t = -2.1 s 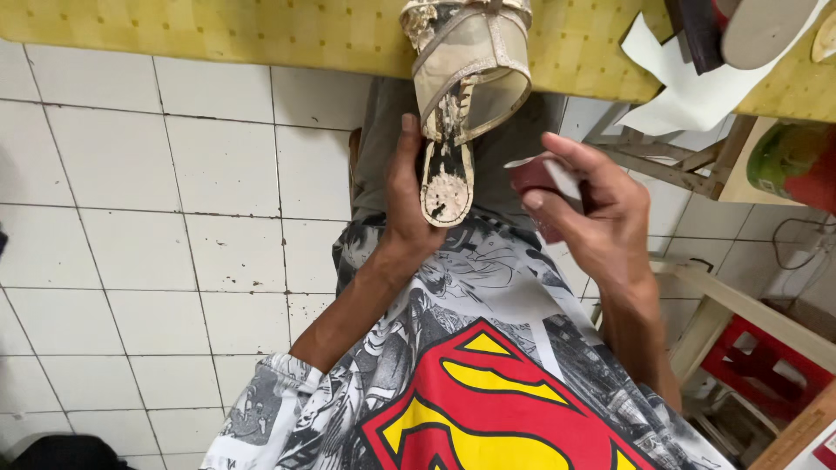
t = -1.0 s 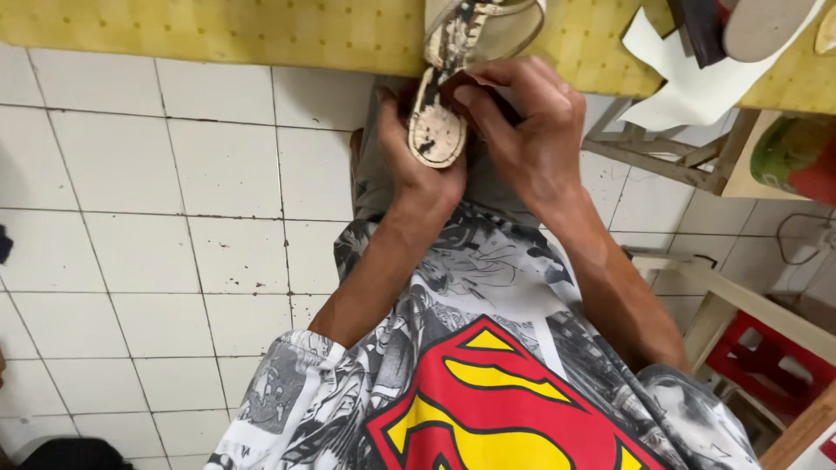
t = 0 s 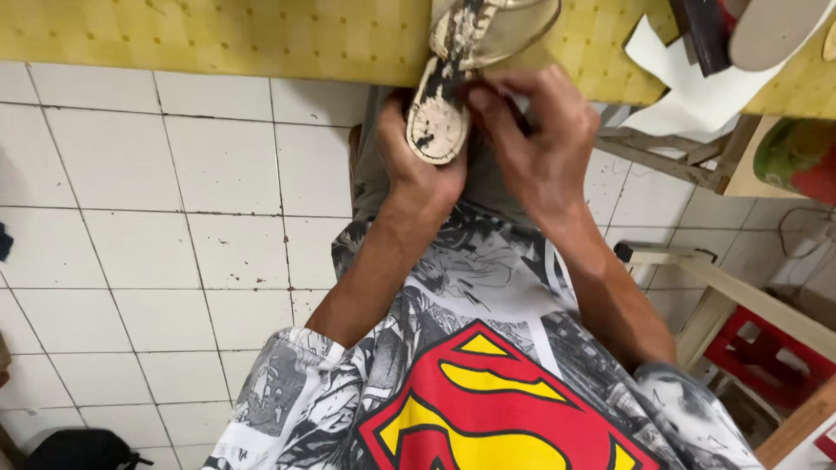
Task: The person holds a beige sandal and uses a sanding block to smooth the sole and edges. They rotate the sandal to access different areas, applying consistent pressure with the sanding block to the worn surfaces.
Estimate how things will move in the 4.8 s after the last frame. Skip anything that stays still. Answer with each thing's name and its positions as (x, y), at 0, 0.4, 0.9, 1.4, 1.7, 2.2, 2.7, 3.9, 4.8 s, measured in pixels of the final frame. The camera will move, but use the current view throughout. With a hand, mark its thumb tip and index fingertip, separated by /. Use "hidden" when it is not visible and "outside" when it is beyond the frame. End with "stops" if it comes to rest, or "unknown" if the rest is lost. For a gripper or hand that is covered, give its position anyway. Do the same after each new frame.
worn beige sandal: (468, 55) (478, 21) (487, 27) (488, 15) (491, 7) outside (462, 20) (475, 96) (489, 55)
dark red sanding block: (483, 95) (482, 114) (439, 65) (438, 59) (425, 86) (413, 81) (548, 176) (497, 158) (502, 136)
left hand: (475, 127)/(400, 104) (469, 116)/(401, 88) (406, 100)/(434, 85) (410, 100)/(443, 90) (409, 96)/(430, 84) (424, 92)/(438, 100) (386, 86)/(415, 78) (458, 131)/(447, 78) (461, 120)/(457, 81)
right hand: (480, 95)/(493, 89) (478, 119)/(484, 111) (438, 63)/(449, 58) (439, 53)/(451, 52) (431, 95)/(439, 90) (422, 88)/(412, 93) (558, 167)/(546, 149) (494, 100)/(515, 141) (499, 82)/(512, 81)

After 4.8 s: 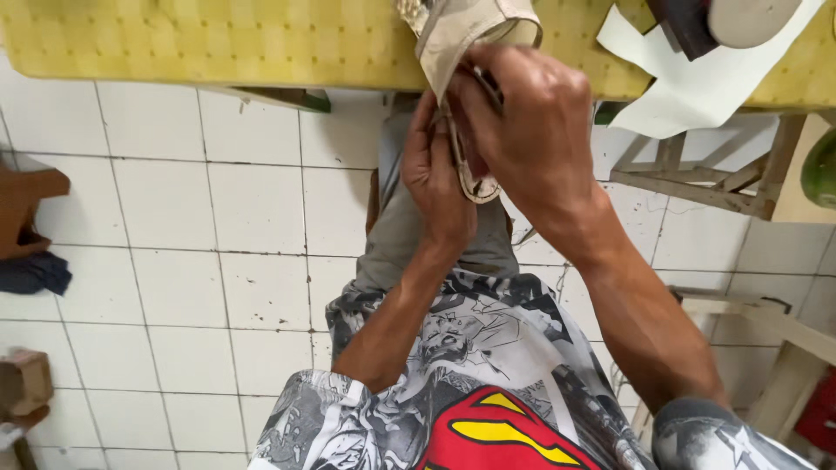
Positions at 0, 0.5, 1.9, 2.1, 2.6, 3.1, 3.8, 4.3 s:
worn beige sandal: (460, 59) (445, 66) (439, 46) (444, 65) (468, 56) (471, 49) (467, 73) (479, 44)
dark red sanding block: (470, 131) (447, 143) (438, 130) (551, 169) (511, 104) (495, 95) (490, 53) (493, 83)
left hand: (438, 126)/(431, 87) (430, 126)/(433, 102) (416, 127)/(421, 101) (417, 127)/(420, 100) (447, 128)/(450, 99) (458, 126)/(464, 92) stops
right hand: (460, 73)/(472, 70) (424, 84)/(439, 75) (415, 91)/(424, 85) (550, 160)/(548, 130) (501, 113)/(527, 82) (491, 98)/(507, 98) (489, 34)/(502, 59) (482, 88)/(499, 91)

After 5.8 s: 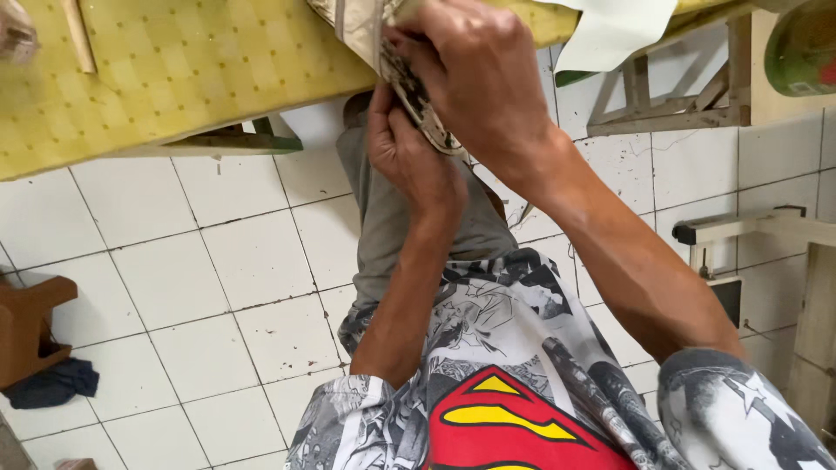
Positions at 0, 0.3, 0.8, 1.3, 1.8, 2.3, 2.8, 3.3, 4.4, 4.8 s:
worn beige sandal: (389, 52) (407, 67) (408, 78) (396, 100) (394, 90) (395, 88) (394, 91) (399, 94) (407, 75) (395, 81)
dark red sanding block: (408, 37) (555, 106) (415, 60) (445, 78) (447, 112) (437, 90) (435, 92) (443, 91) (444, 113) (438, 85)
left hand: (397, 112)/(392, 79) (398, 117)/(392, 87) (394, 116)/(388, 87) (360, 127)/(379, 104) (356, 116)/(374, 110) (358, 114)/(371, 106) (406, 112)/(374, 115) (371, 112)/(386, 114) (378, 107)/(386, 96) (367, 119)/(387, 105)
right hand: (394, 41)/(411, 47) (567, 83)/(564, 80) (429, 59)/(435, 59) (414, 102)/(484, 93) (424, 133)/(482, 139) (413, 104)/(446, 105) (413, 108)/(445, 114) (426, 104)/(447, 110) (424, 132)/(453, 126) (414, 98)/(451, 103)

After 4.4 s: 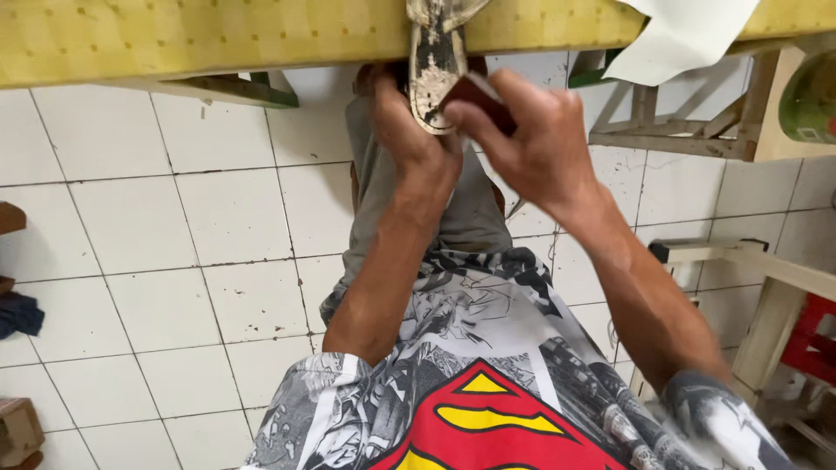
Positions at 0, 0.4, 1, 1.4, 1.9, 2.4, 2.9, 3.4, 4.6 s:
worn beige sandal: (438, 52) (422, 57) (426, 34) (429, 40) (432, 48) (427, 60) (434, 35) (438, 19) (415, 5)
dark red sanding block: (477, 102) (476, 70) (461, 99) (517, 92) (454, 76) (429, 68) (393, 99) (383, 119) (353, 128)
left hand: (401, 83)/(411, 72) (386, 94)/(410, 82) (385, 86)/(401, 93) (386, 97)/(424, 81) (398, 87)/(407, 64) (388, 95)/(400, 94) (411, 97)/(399, 114) (407, 84)/(402, 102) (363, 92)/(364, 89)
right hand: (453, 120)/(483, 117) (449, 82)/(484, 92) (435, 118)/(472, 119) (499, 103)/(522, 101) (442, 91)/(464, 86) (429, 65)/(448, 61) (388, 94)/(402, 96) (376, 105)/(385, 117) (358, 114)/(355, 122)

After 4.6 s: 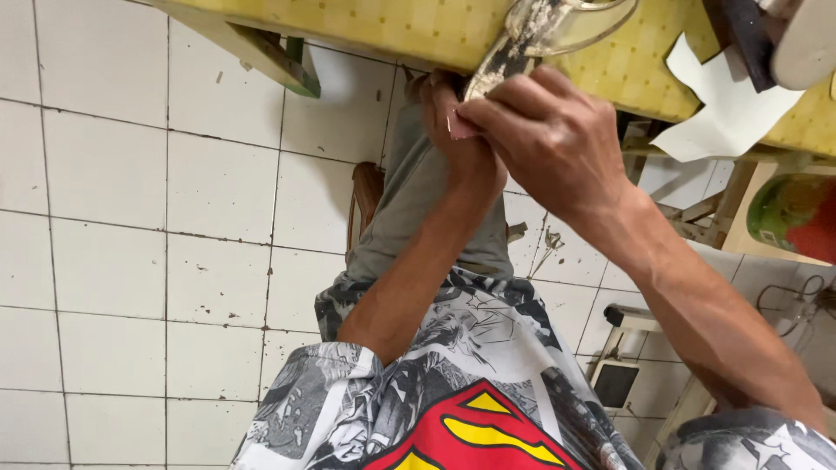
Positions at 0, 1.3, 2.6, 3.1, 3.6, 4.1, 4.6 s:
worn beige sandal: (533, 37) (581, 225) (400, 188) (402, 193) (411, 194) (415, 193) (390, 186)
dark red sanding block: (461, 124) (606, 311) (514, 258) (518, 255) (521, 259) (521, 250) (520, 245)
left hand: (455, 97)/(459, 94) (530, 255)/(537, 250) (475, 238)/(473, 226) (477, 237)/(472, 229) (472, 239)/(485, 233) (476, 250)/(496, 238) (472, 237)/(463, 228)
right hand: (469, 113)/(466, 119) (610, 313)/(585, 306) (498, 259)/(515, 273) (514, 251)/(521, 269) (517, 248)/(517, 261) (517, 247)/(521, 269) (507, 248)/(516, 271)

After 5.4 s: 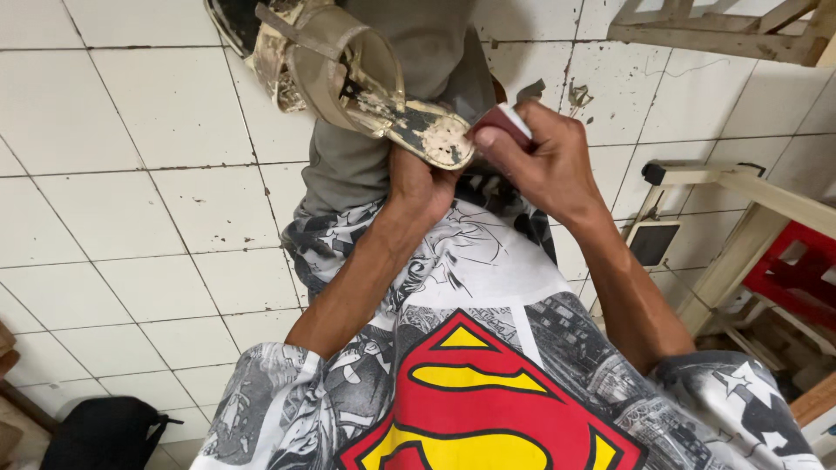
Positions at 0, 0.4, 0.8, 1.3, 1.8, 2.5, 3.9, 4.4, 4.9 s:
worn beige sandal: (340, 78) (345, 84) (339, 80) (338, 78) (337, 77) (355, 82) (350, 81) (358, 87) (345, 80)
dark red sanding block: (502, 128) (480, 137) (468, 111) (476, 88) (461, 132) (487, 74) (527, 92) (480, 149) (482, 147)
left hand: (425, 127)/(433, 122) (432, 123)/(434, 123) (436, 128)/(435, 128) (429, 126)/(436, 129) (430, 125)/(434, 133) (431, 117)/(442, 123) (426, 117)/(447, 120) (438, 120)/(449, 110) (441, 113)/(443, 103)
right hand: (488, 136)/(506, 148) (460, 151)/(482, 155) (447, 131)/(477, 134) (458, 116)/(482, 125) (444, 139)/(480, 129) (456, 98)/(480, 97) (504, 108)/(528, 125) (461, 148)/(492, 158) (479, 137)/(491, 157)

